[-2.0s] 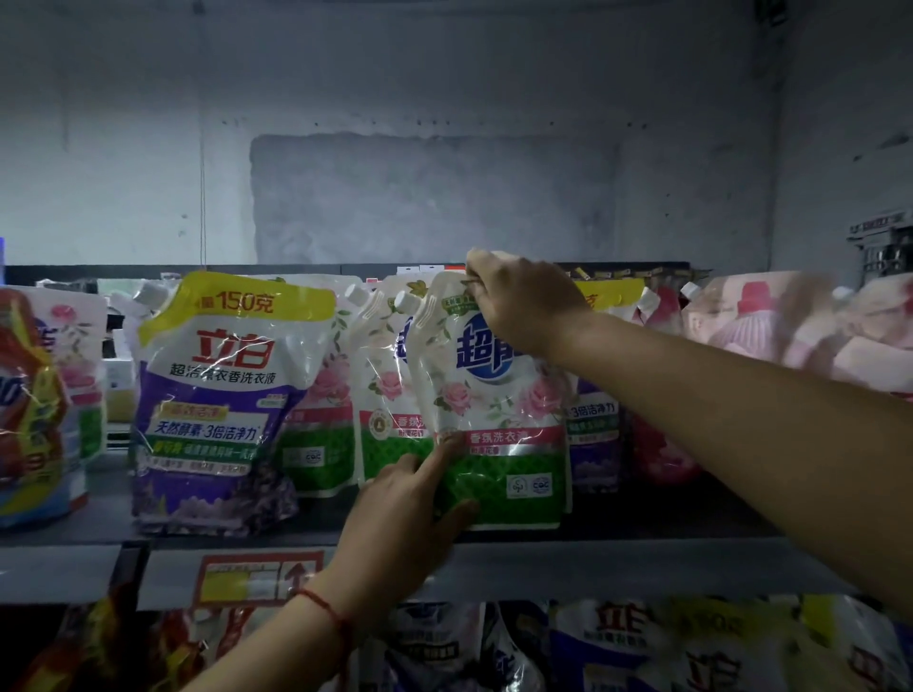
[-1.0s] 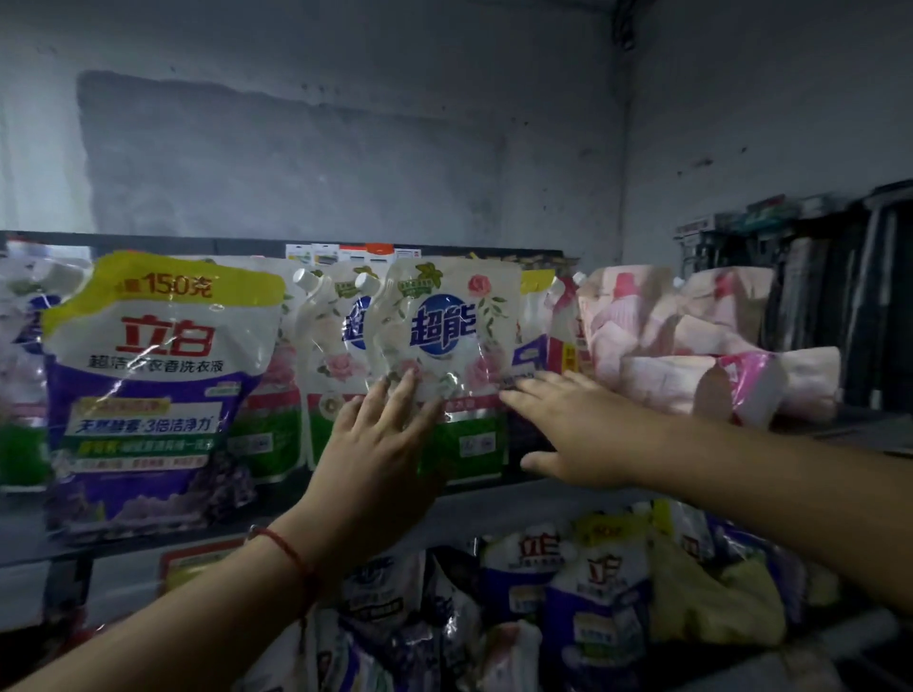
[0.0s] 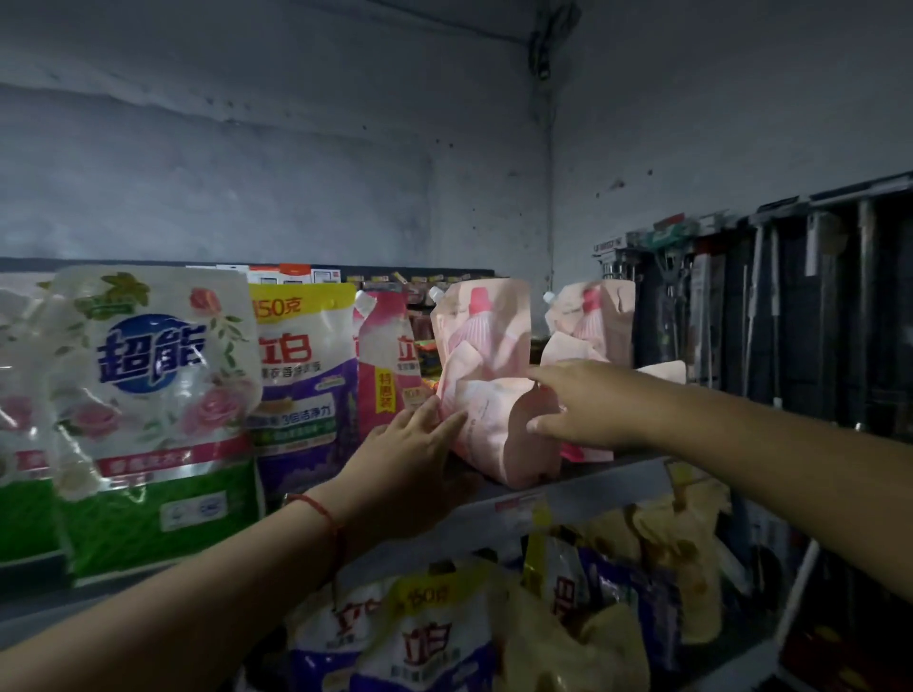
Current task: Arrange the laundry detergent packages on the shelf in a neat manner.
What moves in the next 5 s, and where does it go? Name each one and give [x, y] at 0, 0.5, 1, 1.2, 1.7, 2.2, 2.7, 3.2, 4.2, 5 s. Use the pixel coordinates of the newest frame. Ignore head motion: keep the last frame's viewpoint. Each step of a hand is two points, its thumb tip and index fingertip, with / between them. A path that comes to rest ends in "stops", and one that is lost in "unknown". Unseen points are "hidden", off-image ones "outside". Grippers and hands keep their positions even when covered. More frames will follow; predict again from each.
pale pink detergent pouch: [496, 425] [516, 417] [504, 430] [500, 431] [497, 419] [496, 352] [485, 363] [488, 368] [475, 380] [475, 380]
bright pink detergent pouch: [582, 451] [582, 451] [582, 451] [582, 451] [582, 451] [582, 451] [582, 451] [582, 451] [610, 397] [595, 412]
left hand: [483, 473]/[470, 397] [537, 461]/[489, 387] [528, 440]/[479, 389] [523, 435]/[474, 389] [522, 429]/[483, 387] [548, 395]/[466, 345] [510, 446]/[483, 365] [512, 452]/[486, 369] [630, 423]/[617, 363] [616, 415]/[613, 378]
right hand: [524, 421]/[524, 379] [483, 362]/[498, 366] [459, 368]/[457, 365] [453, 390]/[453, 382] [468, 359]/[476, 360] [491, 294]/[496, 310] [511, 338]/[504, 355] [514, 345]/[514, 369] [615, 363]/[616, 375] [588, 382]/[596, 393]

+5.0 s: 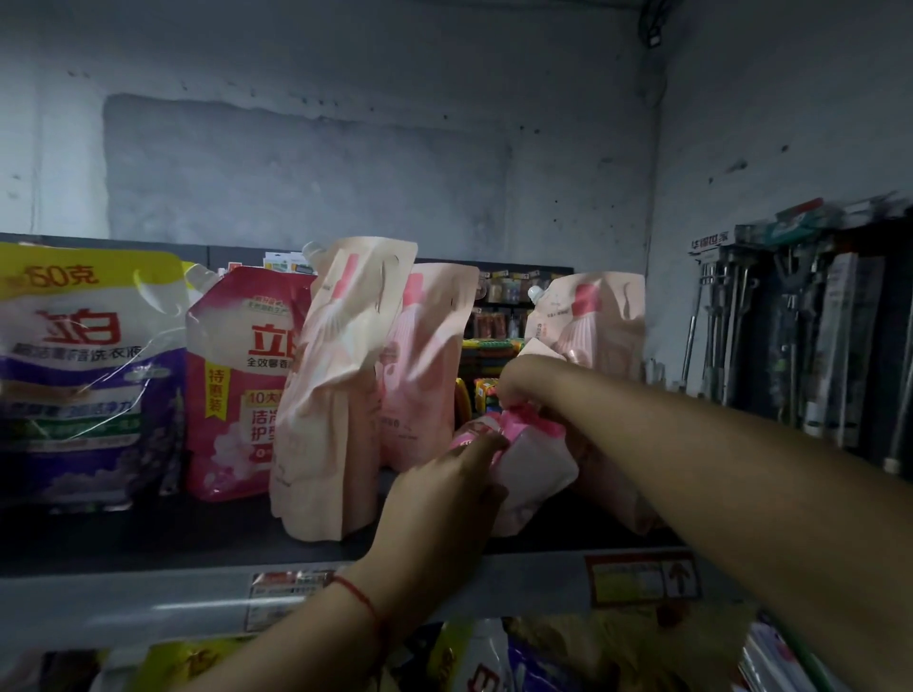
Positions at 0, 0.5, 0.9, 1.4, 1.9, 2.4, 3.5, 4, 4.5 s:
bright pink detergent pouch: [521, 459] [525, 449] [528, 372] [524, 378] [506, 394] stops
pale pink detergent pouch: [606, 471] [606, 471] [606, 471] [606, 471] [606, 471] [606, 471] [606, 471] [623, 438] [606, 442]
left hand: [505, 475]/[514, 417] [522, 394]/[519, 428] [606, 448]/[525, 351] [540, 501]/[554, 395] [508, 575]/[482, 485] outside [735, 637]/[684, 512] [675, 521]/[646, 427] [653, 524]/[642, 436]
right hand: [525, 414]/[527, 432] [516, 353]/[518, 368] [548, 308]/[541, 330] [569, 396]/[547, 402] [533, 536]/[541, 465] outside [829, 627]/[782, 506] [607, 375]/[625, 383] [572, 396]/[565, 400]

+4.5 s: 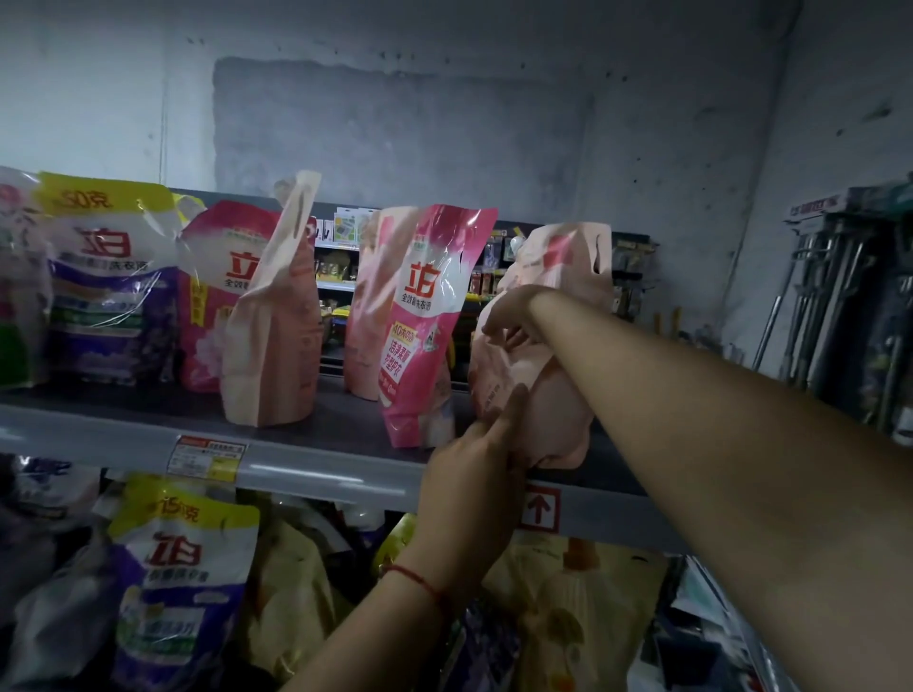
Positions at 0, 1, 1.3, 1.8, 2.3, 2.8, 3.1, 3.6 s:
pale pink detergent pouch: [531, 388] [557, 310] [560, 320] [562, 329] [548, 400] stops
purple and white pouch with yellow top: [471, 642] [471, 642] [471, 642] [471, 642] [471, 642] [471, 642] [471, 642] [431, 616]
left hand: [516, 454]/[517, 372] [657, 408]/[574, 319] [623, 439]/[599, 347] [601, 442]/[599, 356] [521, 675]/[499, 588] outside/[446, 680] outside/[436, 669] outside/[409, 691]
right hand: [494, 337]/[494, 343] [584, 277]/[580, 273] [627, 332]/[610, 326] [632, 348]/[632, 343] [593, 646]/[573, 562] outside/[487, 644] [463, 682]/[472, 609] [442, 606]/[458, 611]

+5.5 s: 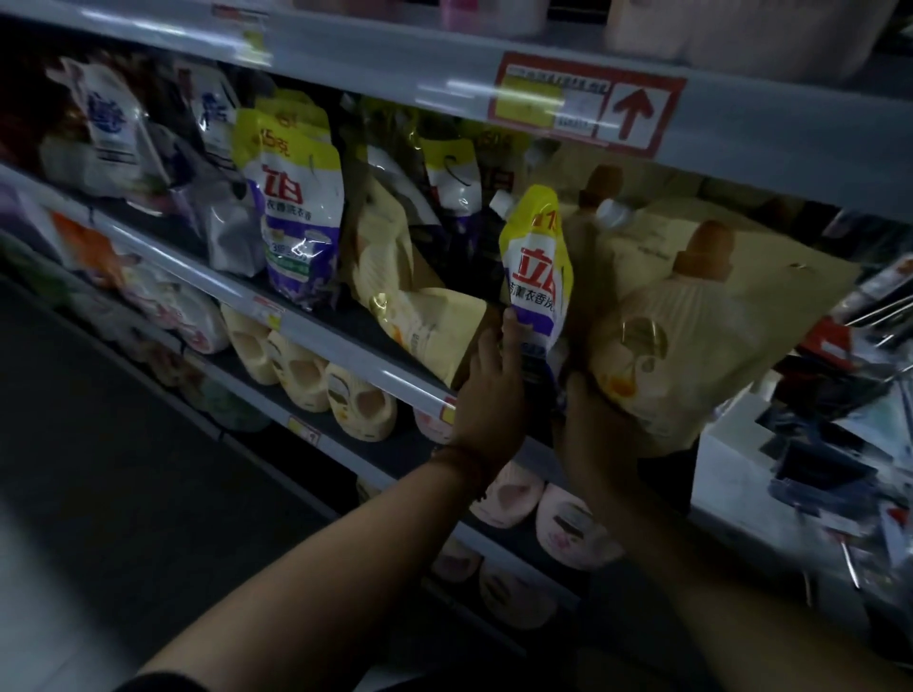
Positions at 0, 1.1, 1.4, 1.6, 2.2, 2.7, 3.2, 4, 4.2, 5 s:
purple and white pouch with yellow top: [538, 293] [576, 313] stops
pale yellow detergent pouch: [411, 293] [411, 293] [411, 293] [411, 293] [395, 273] [410, 284] [407, 244] [442, 238] [444, 238] [405, 253]
left hand: [538, 387]/[504, 316] [290, 397]/[289, 338] [312, 355]/[310, 294] [316, 338]/[306, 279] [363, 336]/[362, 315] [400, 293]/[408, 320] [399, 268]/[392, 242] [416, 294]/[374, 246] [411, 316]/[383, 260] [185, 324]/[194, 289]
right hand: [565, 407]/[569, 391] [302, 391]/[334, 327] [350, 318]/[379, 278] [368, 309]/[381, 290] [391, 300]/[389, 268] [411, 279]/[400, 241] [406, 262]/[402, 207] [389, 322]/[414, 284] [400, 342]/[414, 291] [213, 326]/[240, 268]

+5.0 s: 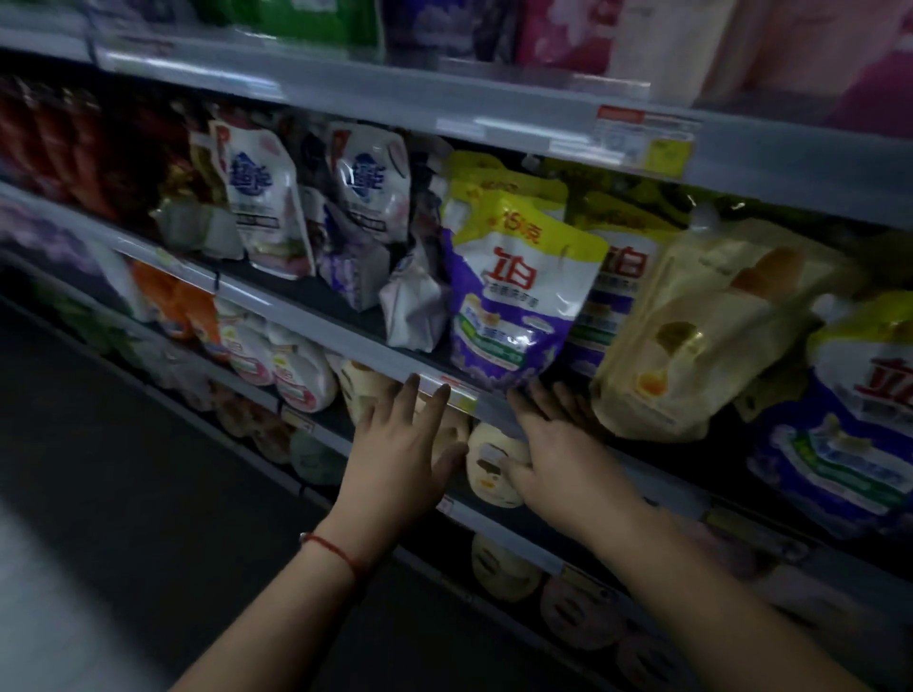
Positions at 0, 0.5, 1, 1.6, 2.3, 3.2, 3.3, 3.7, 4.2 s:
white and pink pouch with blue logo: [414, 297] [414, 297] [414, 297] [399, 283] [413, 292] [344, 304] [340, 302] [339, 217] [420, 256]
left hand: [464, 444]/[439, 392] [359, 400]/[349, 347] [373, 361]/[368, 314] [370, 334]/[374, 287] [316, 330]/[326, 294] [347, 294]/[371, 321] [353, 298]/[377, 317] [343, 259]/[338, 221] [399, 302]/[389, 251]
right hand: [498, 446]/[510, 373] [380, 390]/[402, 330] [380, 344]/[395, 295] [373, 293]/[405, 260] [401, 291]/[428, 289] [324, 267]/[341, 285] [316, 269]/[334, 286] [367, 297]/[394, 296] [429, 314]/[420, 320]

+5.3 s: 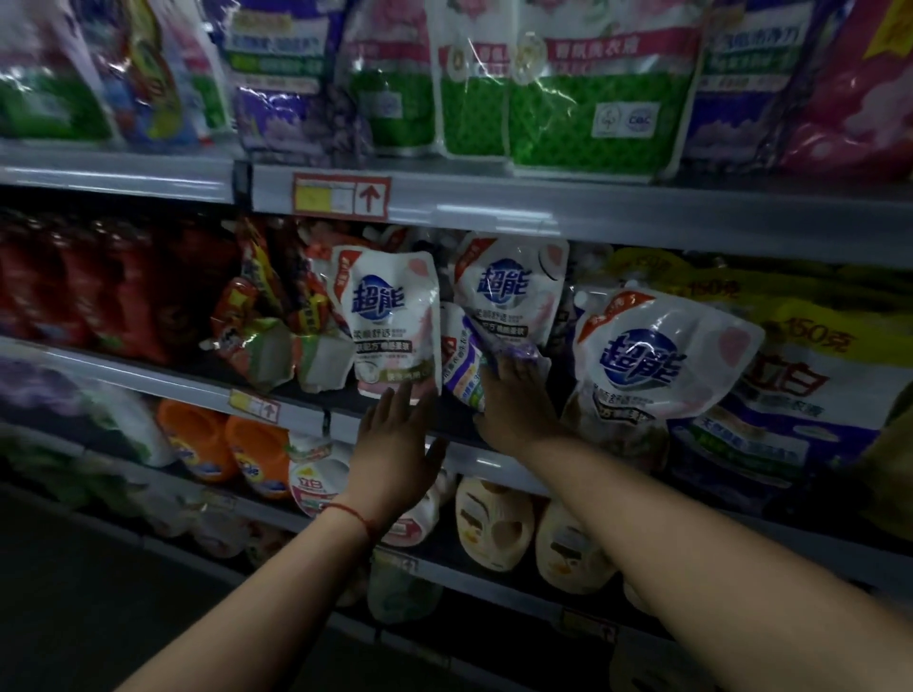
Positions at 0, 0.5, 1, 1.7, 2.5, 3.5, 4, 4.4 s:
purple and white pouch with yellow top: [485, 360] [479, 364] [495, 366] [490, 406] [446, 407] [523, 347] [511, 345] [533, 357]
left hand: [443, 441]/[428, 386] [424, 437]/[408, 386] [457, 439]/[440, 390] [466, 405]/[495, 434] [442, 428]/[462, 426] [496, 403]/[465, 342] [486, 414]/[471, 354] [454, 548]/[406, 453]
right hand: [476, 411]/[488, 354] [492, 377]/[496, 369] [516, 351]/[522, 373] [491, 370]/[509, 394] [510, 427]/[511, 430] [555, 401]/[541, 404] [508, 416]/[513, 380] [513, 520]/[498, 430]

